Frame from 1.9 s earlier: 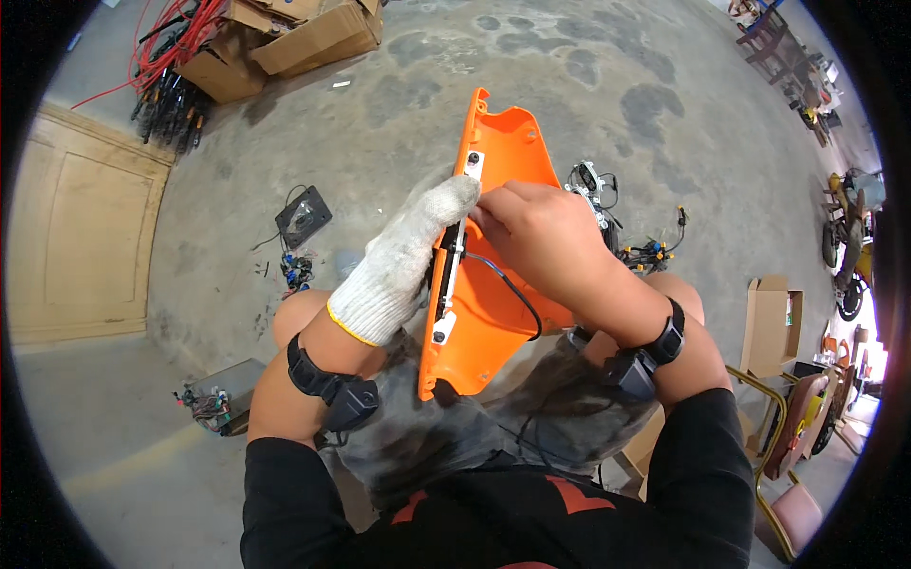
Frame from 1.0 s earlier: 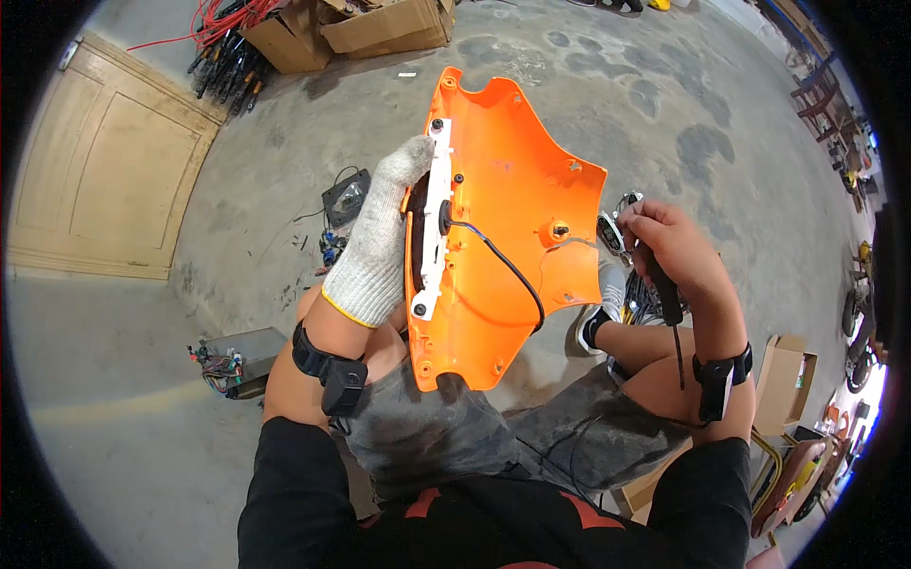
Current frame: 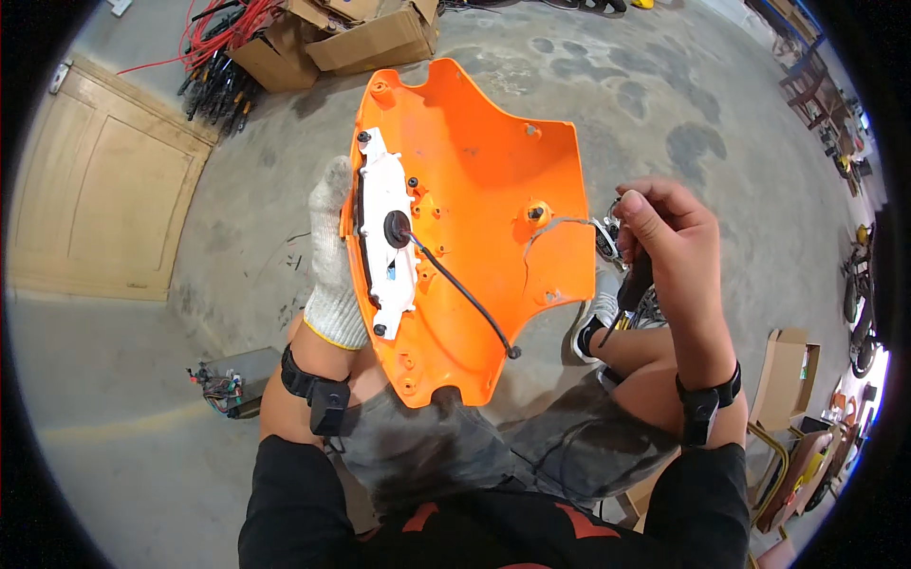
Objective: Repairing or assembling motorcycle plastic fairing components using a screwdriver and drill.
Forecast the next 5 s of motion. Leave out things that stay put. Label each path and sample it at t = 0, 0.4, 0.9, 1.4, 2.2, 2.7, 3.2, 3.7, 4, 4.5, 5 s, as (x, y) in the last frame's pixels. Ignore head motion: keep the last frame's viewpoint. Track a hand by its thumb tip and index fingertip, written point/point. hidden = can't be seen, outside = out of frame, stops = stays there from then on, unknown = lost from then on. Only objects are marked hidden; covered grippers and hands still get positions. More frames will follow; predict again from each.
orange plastic fairing with white light unit: (463, 230) (474, 236) (519, 227) (520, 224) (518, 229) (517, 229) (513, 231) (519, 237) (520, 240) (531, 245) (524, 243)
red and black screwdriver: (632, 289) (581, 331) hidden hidden hidden hidden hidden hidden hidden hidden hidden
small black screw: (618, 202) (529, 312) hidden hidden hidden hidden hidden hidden hidden hidden hidden
left hand: (329, 161)/(391, 151) (389, 150)/(446, 154) (477, 170)/(496, 182) (483, 167)/(501, 173) (479, 168)/(509, 182) (485, 178)/(497, 183) (478, 174)/(505, 186) (495, 191)/(500, 187) (494, 188)/(500, 191) (508, 205)/(499, 194) (503, 198)/(495, 190)
right hand: (624, 194)/(617, 193) (537, 324)/(532, 300) (498, 297)/(504, 288) (490, 289)/(495, 277) (496, 300)/(497, 290) (498, 304)/(501, 295) (498, 310)/(498, 296) (504, 314)/(502, 299) (502, 317)/(501, 301) (504, 319)/(508, 304) (500, 319)/(503, 308)

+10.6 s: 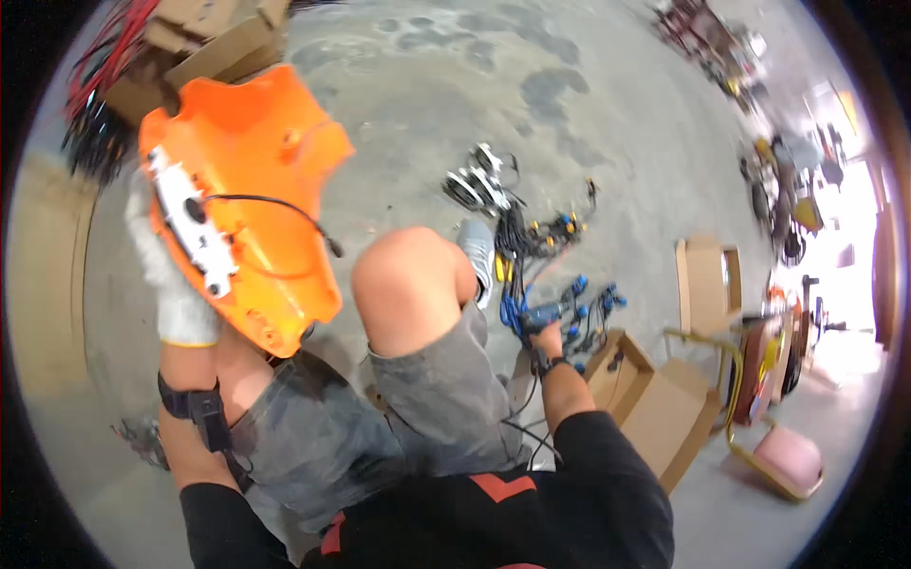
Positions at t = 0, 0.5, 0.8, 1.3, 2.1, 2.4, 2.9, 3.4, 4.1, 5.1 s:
orange plastic fairing with white light unit: (249, 199) (275, 175) (320, 133) (276, 140) (232, 164) (262, 175) (268, 186) (277, 193) (275, 208) (277, 228)
blue cordless drill: (542, 316) (558, 304) (656, 223) (623, 41) (381, 145) (383, 161) (379, 169) (378, 171) (374, 185) (379, 200)
small black screw: hidden hidden hidden hidden (219, 222) (244, 230) hidden hidden hidden hidden
left hand: (151, 187)/(168, 165) (163, 125)/(232, 104) (219, 89)/(290, 62) (172, 111)/(247, 71) (159, 125)/(206, 132) (197, 128)/(238, 122) (226, 137)/(245, 116) (236, 148)/(248, 135) (231, 152)/(267, 147) (254, 157)/(292, 152)
right hand: (527, 336)/(553, 317) (545, 312)/(567, 300) (654, 231)/(653, 220) (650, 52)/outside (362, 218)/(336, 169) (362, 224)/(341, 181) (358, 233)/(348, 209) (352, 234)/(349, 215) (351, 253)/(342, 218) (353, 274)/(329, 161)

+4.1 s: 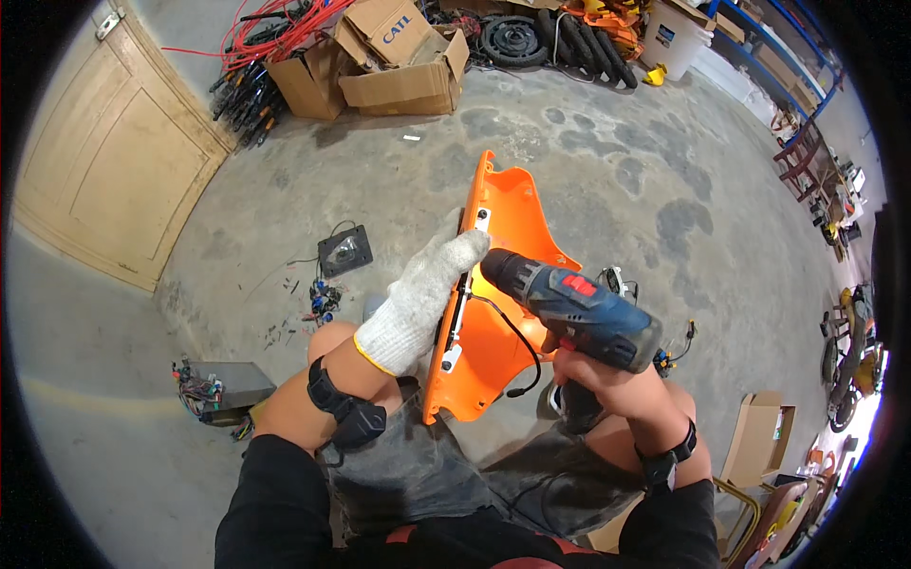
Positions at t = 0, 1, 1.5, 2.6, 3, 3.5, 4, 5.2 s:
orange plastic fairing with white light unit: (491, 296) (492, 315) (489, 323) (482, 326) (481, 326) (481, 333) (483, 330) (490, 303)
left hand: (479, 237)/(493, 236) (506, 258)/(516, 253) (508, 264)/(520, 261) (500, 266)/(515, 265) (500, 269)/(514, 271) (502, 273)/(518, 278) (503, 274)/(514, 279) (505, 268)/(468, 223)
right hand: (552, 364)/(551, 334) (557, 384)/(559, 287) (566, 366)/(554, 328) (575, 348)/(559, 329) (573, 356)/(558, 327) (559, 373)/(554, 351) (564, 369)/(556, 342) (585, 333)/(559, 316)

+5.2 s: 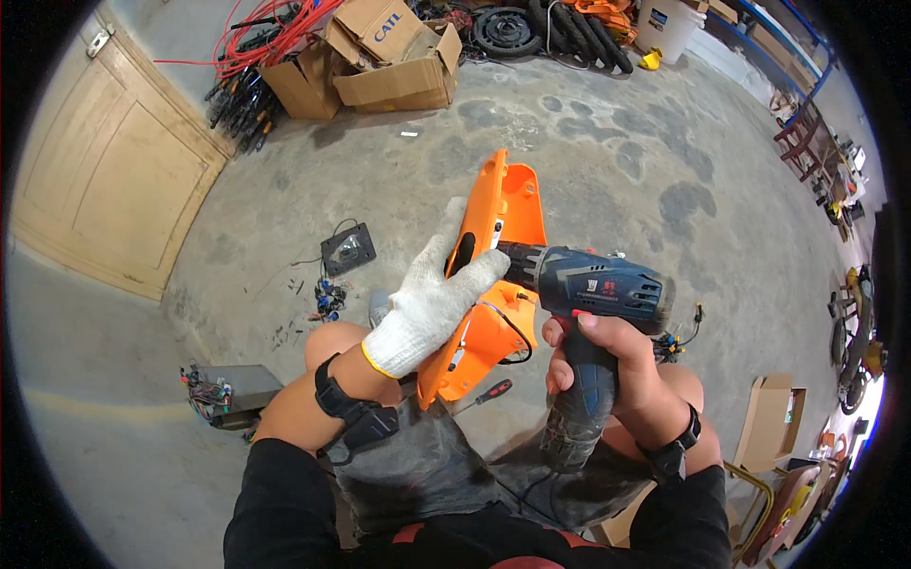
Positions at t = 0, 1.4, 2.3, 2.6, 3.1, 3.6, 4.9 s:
blue cordless drill: (591, 306) (615, 302) stops
right hand: (582, 317)/(556, 301) (618, 346)/(575, 299) (613, 343)/(580, 292) (606, 347)/(577, 294) stops

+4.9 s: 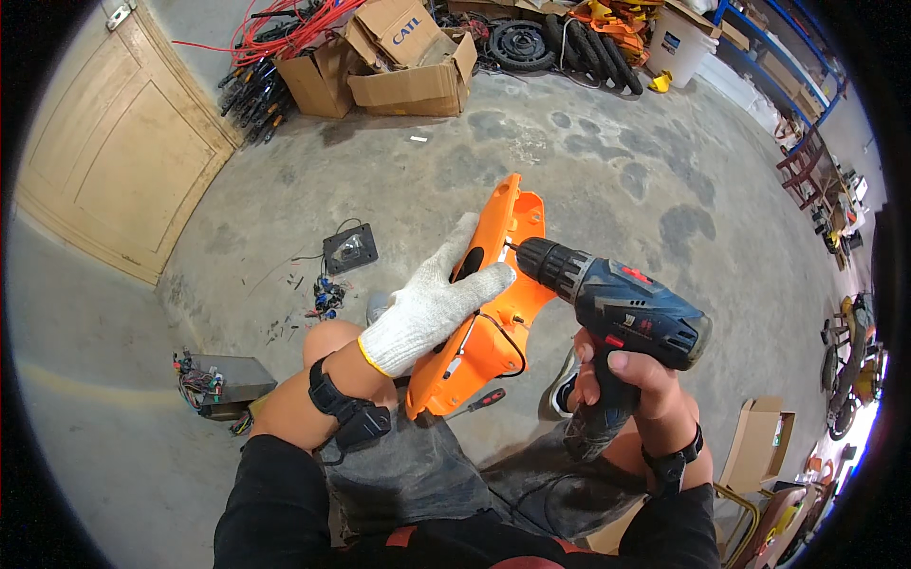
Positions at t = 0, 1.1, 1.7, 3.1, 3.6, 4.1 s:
left hand: (506, 270)/(471, 227) (509, 270)/(467, 221) (509, 275)/(482, 239) (508, 292)/(482, 226) (506, 298)/(476, 219) (507, 299)/(477, 223)
right hand: (612, 362)/(585, 309) (634, 339)/(588, 314) (604, 364)/(579, 313) (614, 378)/(582, 316) (618, 375)/(587, 314) (609, 383)/(582, 316)

